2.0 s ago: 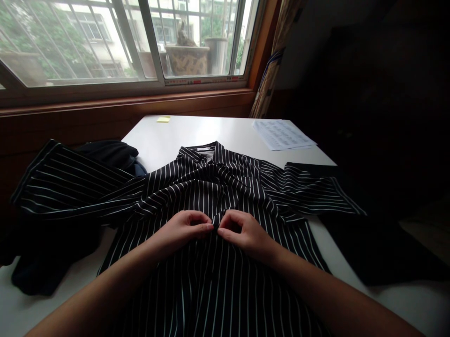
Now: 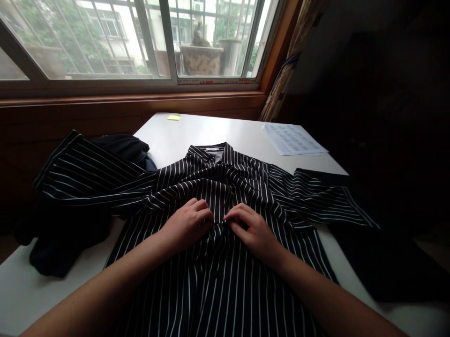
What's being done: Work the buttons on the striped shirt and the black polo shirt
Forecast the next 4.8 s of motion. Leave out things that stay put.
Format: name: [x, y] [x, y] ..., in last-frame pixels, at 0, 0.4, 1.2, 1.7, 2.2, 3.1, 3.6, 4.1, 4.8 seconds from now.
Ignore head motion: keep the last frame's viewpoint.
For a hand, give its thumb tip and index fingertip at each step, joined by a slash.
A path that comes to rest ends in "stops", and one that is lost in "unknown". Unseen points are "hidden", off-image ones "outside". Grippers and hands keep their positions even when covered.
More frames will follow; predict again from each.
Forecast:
left hand: [211, 223]/[214, 222] [211, 222]/[212, 221] [219, 230]/[225, 222] [221, 233]/[222, 231] [217, 224]/[216, 228] [218, 225]/[223, 220] [227, 236]/[225, 231] [228, 237]/[226, 231] [227, 234]/[222, 235]
right hand: [232, 223]/[225, 222] [234, 222]/[227, 220] [235, 222]/[229, 222] [236, 224]/[231, 223] [240, 219]/[235, 218] stops

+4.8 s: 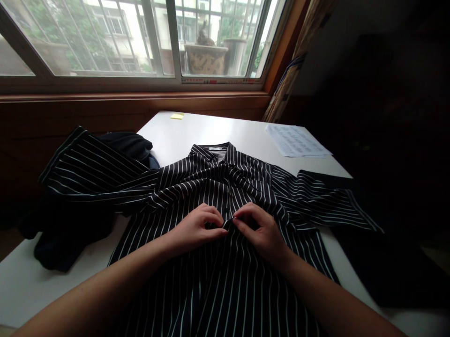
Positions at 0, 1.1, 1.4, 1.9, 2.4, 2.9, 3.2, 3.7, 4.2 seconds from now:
left hand: [230, 234]/[225, 234] [230, 235]/[225, 232] [228, 227]/[225, 233] [232, 235]/[223, 234] [228, 227]/[224, 234] [231, 234]/[223, 233] [230, 229]/[222, 232] [226, 223]/[223, 233] [229, 228]/[221, 232]

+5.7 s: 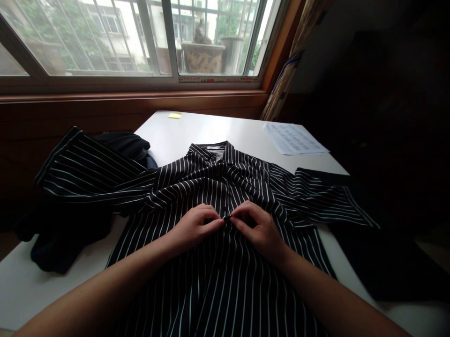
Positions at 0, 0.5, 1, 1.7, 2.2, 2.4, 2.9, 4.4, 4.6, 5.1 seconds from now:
left hand: [225, 222]/[222, 229] [224, 220]/[221, 230] [226, 231]/[221, 230] [223, 223]/[221, 227] [224, 222]/[221, 228] [223, 222]/[221, 228] [221, 218]/[219, 227] [206, 210]/[210, 196] [206, 210]/[209, 196] [223, 242]/[218, 246]
right hand: [233, 219]/[233, 218] [233, 219]/[233, 217] [233, 220]/[232, 217] [234, 220]/[232, 218] [233, 220]/[233, 218] [234, 220]/[233, 218] [235, 218]/[234, 216] [247, 206]/[244, 204] stops

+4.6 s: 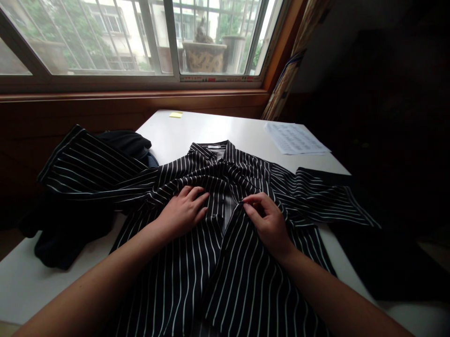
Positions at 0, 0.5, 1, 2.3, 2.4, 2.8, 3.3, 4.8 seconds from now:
left hand: [207, 209]/[210, 195] [224, 240]/[219, 244] [227, 252]/[220, 253] [226, 242]/[222, 243] [226, 242]/[222, 242] [224, 242]/[222, 242] [224, 242]/[222, 242] [218, 253]/[217, 246]
right hand: [247, 205]/[245, 203] [249, 203]/[247, 200] [250, 202]/[249, 198] [229, 248]/[228, 247] [229, 248]/[229, 247] [229, 249]/[231, 246] [228, 248]/[230, 246] [228, 246]/[227, 242]

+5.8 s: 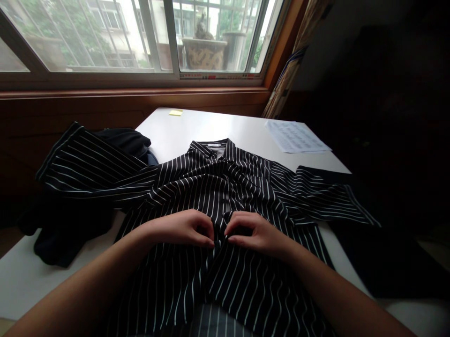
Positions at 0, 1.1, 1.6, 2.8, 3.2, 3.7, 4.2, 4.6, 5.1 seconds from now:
left hand: [214, 248]/[212, 246] [213, 247]/[212, 246] [218, 243]/[211, 244] [218, 241]/[210, 242] [213, 216]/[216, 215] [207, 194]/[214, 195] [215, 218]/[217, 190] [208, 211]/[219, 190] [222, 250]/[239, 219]
right hand: [230, 242]/[226, 237] [230, 239]/[231, 239] [234, 222]/[234, 225] [349, 191]/[348, 185] [235, 256]/[224, 230] [241, 240]/[235, 223] [268, 209]/[262, 198] [317, 187]/[308, 184] [265, 225]/[261, 206]

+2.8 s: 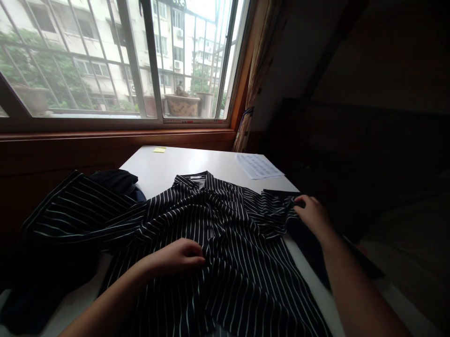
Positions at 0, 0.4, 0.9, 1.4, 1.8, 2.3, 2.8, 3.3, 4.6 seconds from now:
left hand: [206, 263]/[199, 267] [201, 240]/[202, 240] [194, 222]/[200, 222] [203, 243]/[202, 217] [196, 238]/[203, 218] [210, 273]/[222, 240] [208, 270]/[218, 232] [211, 255]/[218, 240] [208, 220]/[211, 221]
right hand: [294, 206]/[293, 202] [220, 271]/[210, 249] [225, 258]/[218, 244] [243, 228]/[237, 220] [272, 206]/[268, 205] [241, 242]/[237, 226] [255, 224]/[254, 227] [295, 205]/[293, 204] [287, 204]/[291, 200]

